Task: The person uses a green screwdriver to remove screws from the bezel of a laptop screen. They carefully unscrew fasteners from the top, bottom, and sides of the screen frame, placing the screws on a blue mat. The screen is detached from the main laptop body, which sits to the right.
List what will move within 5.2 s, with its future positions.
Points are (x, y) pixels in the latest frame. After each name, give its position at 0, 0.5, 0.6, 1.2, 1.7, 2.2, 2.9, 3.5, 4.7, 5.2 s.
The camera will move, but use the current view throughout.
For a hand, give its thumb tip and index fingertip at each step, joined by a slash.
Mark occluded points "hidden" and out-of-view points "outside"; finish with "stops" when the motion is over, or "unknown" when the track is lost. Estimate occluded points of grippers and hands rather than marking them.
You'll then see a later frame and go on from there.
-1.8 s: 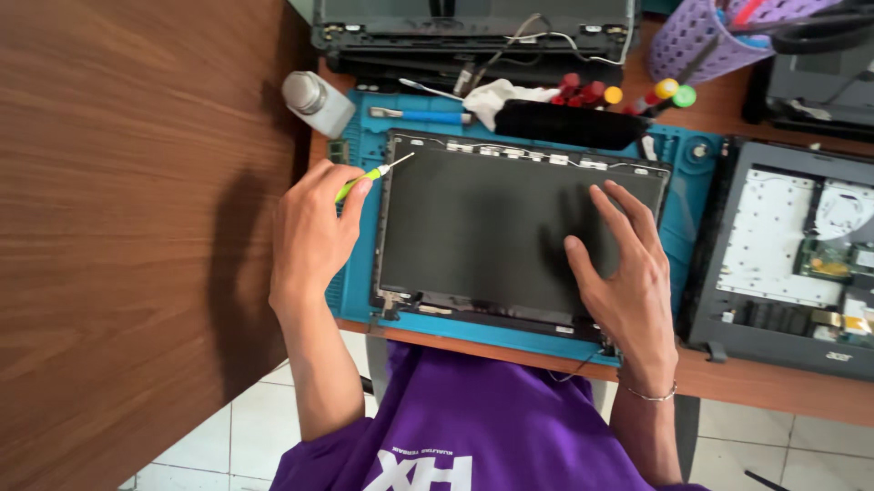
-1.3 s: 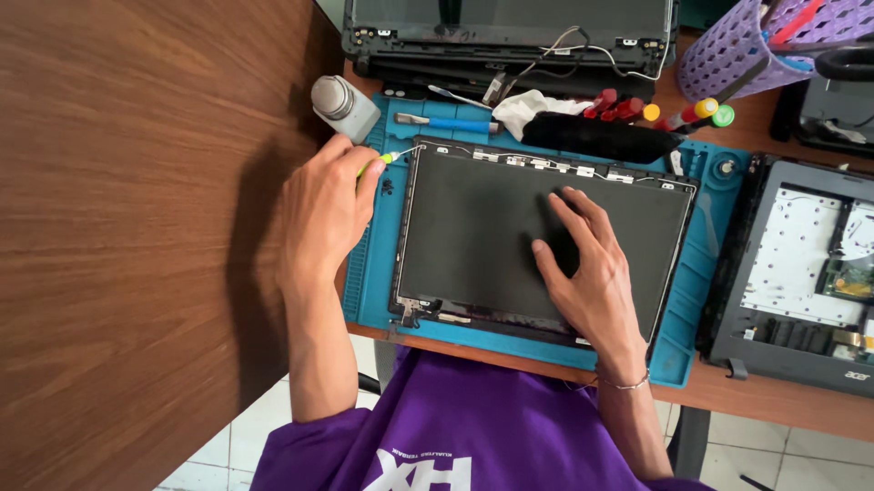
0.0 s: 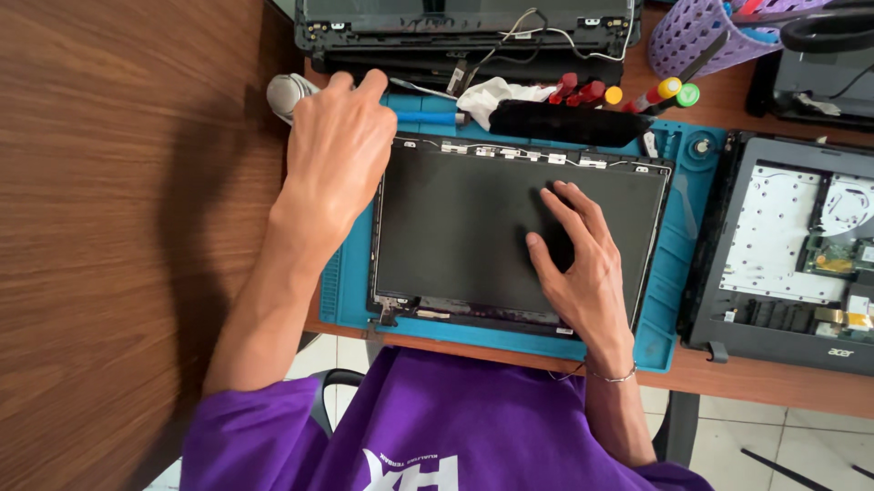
green screwdriver: hidden hidden (365, 137) (360, 158) (324, 200) (321, 229) (323, 241) (354, 264) (306, 242) (306, 240)
left hand: (360, 128)/(357, 140) (363, 128)/(351, 127) (361, 125)/(343, 131) (352, 154)/(337, 163) (315, 210)/(319, 221) (317, 237)/(312, 237) (317, 246)/(313, 242) (339, 272)/(339, 264) (301, 250)/(299, 244) (300, 248)/(298, 242)
right hand: (532, 237)/(545, 191) (554, 248)/(569, 199) (573, 246)/(590, 197) (651, 233)/(674, 180) (659, 232)/(664, 169) (623, 232)/(638, 182) (460, 236)/(457, 194) (405, 242)/(398, 226) (348, 199)/(350, 183) (356, 192)/(346, 170)

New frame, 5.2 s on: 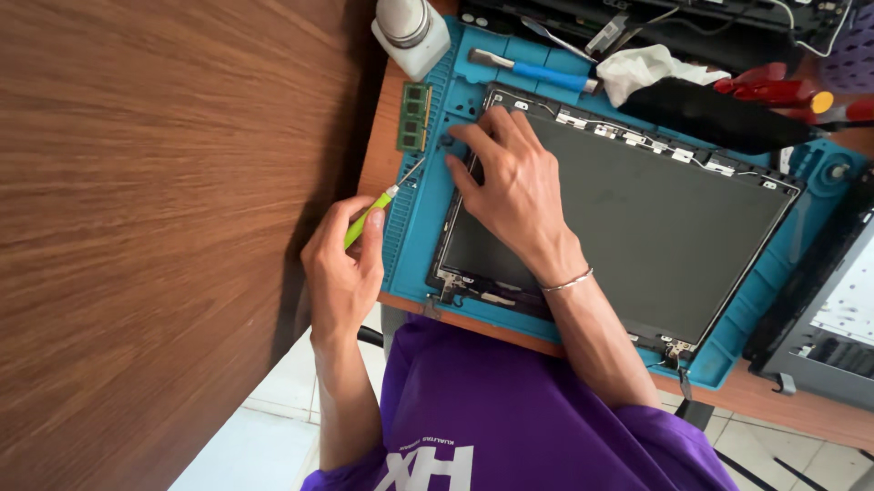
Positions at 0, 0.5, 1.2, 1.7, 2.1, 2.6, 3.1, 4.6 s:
green screwdriver: (384, 200) (390, 188) (404, 187) (408, 206) (407, 208) (409, 210) (404, 215) (382, 210)
left hand: (377, 210)/(372, 201) (384, 202)/(377, 190) (388, 195)/(387, 193) (390, 208)/(392, 212) (388, 210)/(391, 212) (392, 213)/(392, 215) (388, 216)/(388, 218) (371, 212)/(369, 211)
right hand: (454, 158)/(453, 131) (461, 162)/(463, 131) (477, 167)/(476, 138) (463, 179)/(464, 165) (467, 179)/(466, 169) (464, 182)/(463, 172) (458, 192)/(456, 180) (446, 165)/(451, 152)

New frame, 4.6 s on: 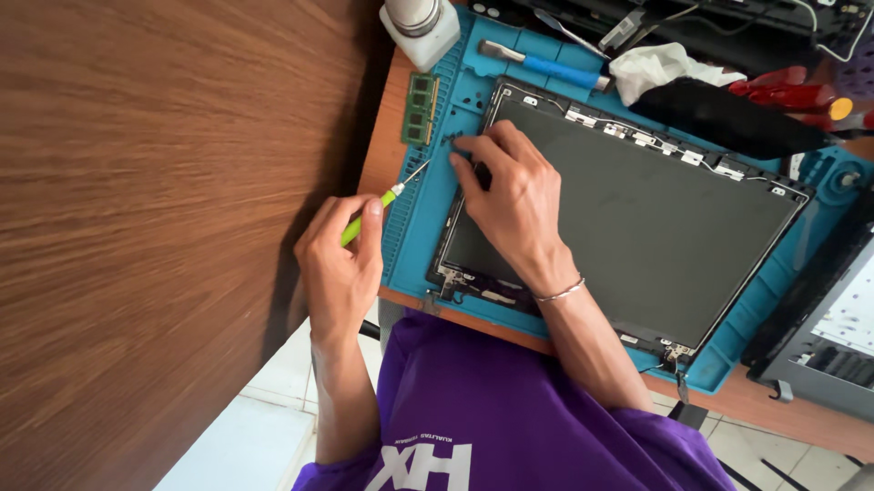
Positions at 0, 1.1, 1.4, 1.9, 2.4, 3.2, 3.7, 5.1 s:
green screwdriver: (386, 199) (456, 229) (456, 227) (435, 185) (455, 199) (465, 228) (465, 231) (487, 247)
left hand: (376, 200)/(373, 200) (452, 236)/(448, 206) (452, 233)/(450, 204) (431, 192)/(428, 179) (447, 210)/(448, 191) (457, 237)/(466, 216) (456, 239)/(466, 217) (479, 252)/(484, 233)
right hand: (454, 156)/(460, 143) (523, 152)/(551, 102) (534, 157)/(566, 100) (538, 156)/(577, 99) (532, 171)/(548, 123) (518, 201)/(524, 185) (524, 209)/(522, 192) (546, 228)/(543, 214)

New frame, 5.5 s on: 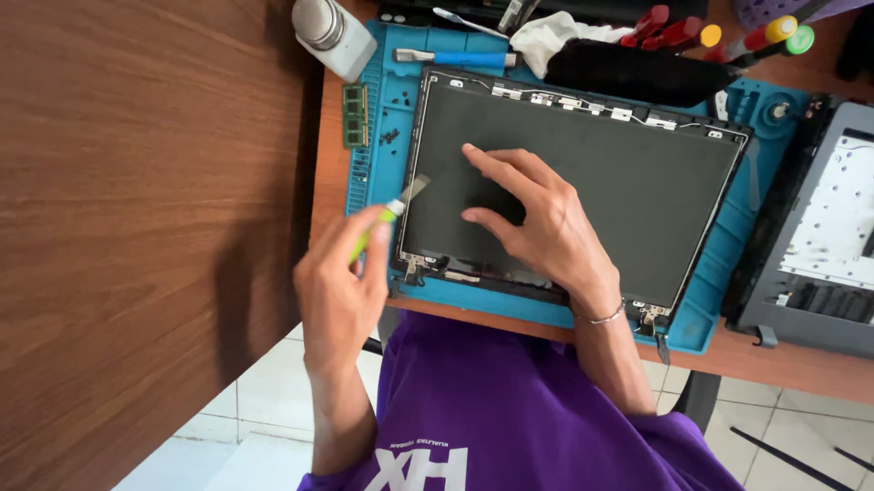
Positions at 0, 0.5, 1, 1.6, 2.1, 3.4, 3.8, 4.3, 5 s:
green screwdriver: (388, 215) (361, 213) (355, 210) (551, 154) (768, 112) hidden hidden hidden hidden
left hand: (380, 225)/(382, 208) (359, 221)/(355, 205) (353, 219)/(350, 205) (542, 165)/(542, 148) (758, 115)/(740, 113) (784, 124)/(785, 121) (768, 126)/(765, 126) (786, 132)/(780, 136) (795, 111)/(789, 109)
right hand: (467, 216)/(467, 150) (399, 207)/(387, 172) (439, 201)/(426, 165) (669, 209)/(691, 172) (676, 199)/(740, 149) (669, 200)/(728, 155) (667, 200)/(728, 155) (695, 197)/(723, 165) (714, 189)/(745, 151)

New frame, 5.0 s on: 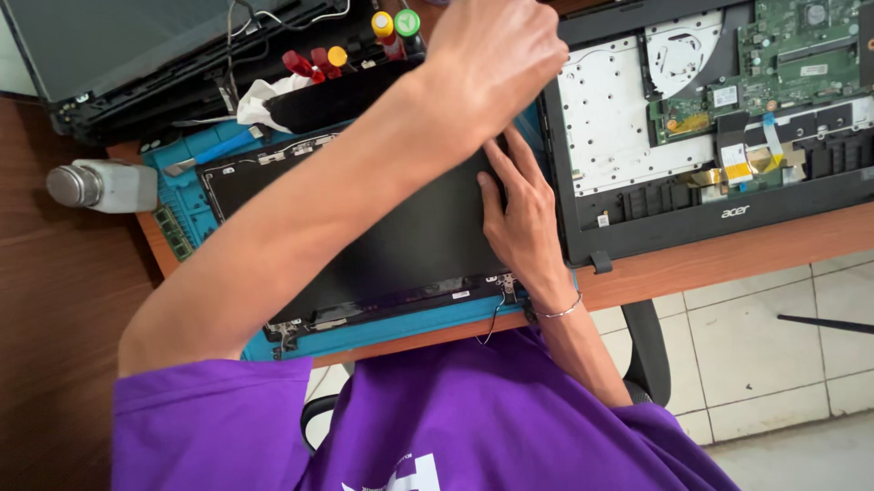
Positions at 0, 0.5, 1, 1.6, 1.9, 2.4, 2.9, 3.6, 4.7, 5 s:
left hand: (516, 63)/(513, 63) (499, 82)/(497, 82) (496, 75)/(490, 77) (518, 74)/(514, 73) (498, 93)/(495, 90) (514, 69)/(510, 63) (519, 82)/(521, 81) (494, 86)/(506, 67) (503, 90)/(513, 68) (495, 98)/(498, 92)
right hand: (481, 168)/(481, 126) (484, 169)/(484, 126) (491, 183)/(490, 135) (488, 180)/(488, 138) stops

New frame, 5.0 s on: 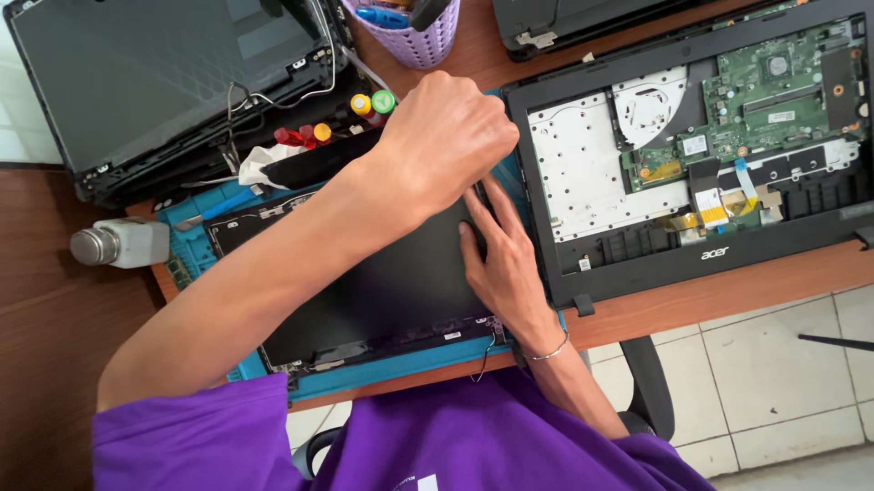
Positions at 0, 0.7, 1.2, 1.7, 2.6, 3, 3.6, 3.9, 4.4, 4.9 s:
left hand: (463, 156)/(464, 151) (469, 147)/(468, 142) (464, 153)/(467, 148) (463, 158)/(462, 156) (479, 141)/(477, 140) (473, 143)/(474, 141) (474, 147)/(475, 145) (478, 148)/(477, 146) (471, 149)/(469, 148) (462, 143)/(463, 145)

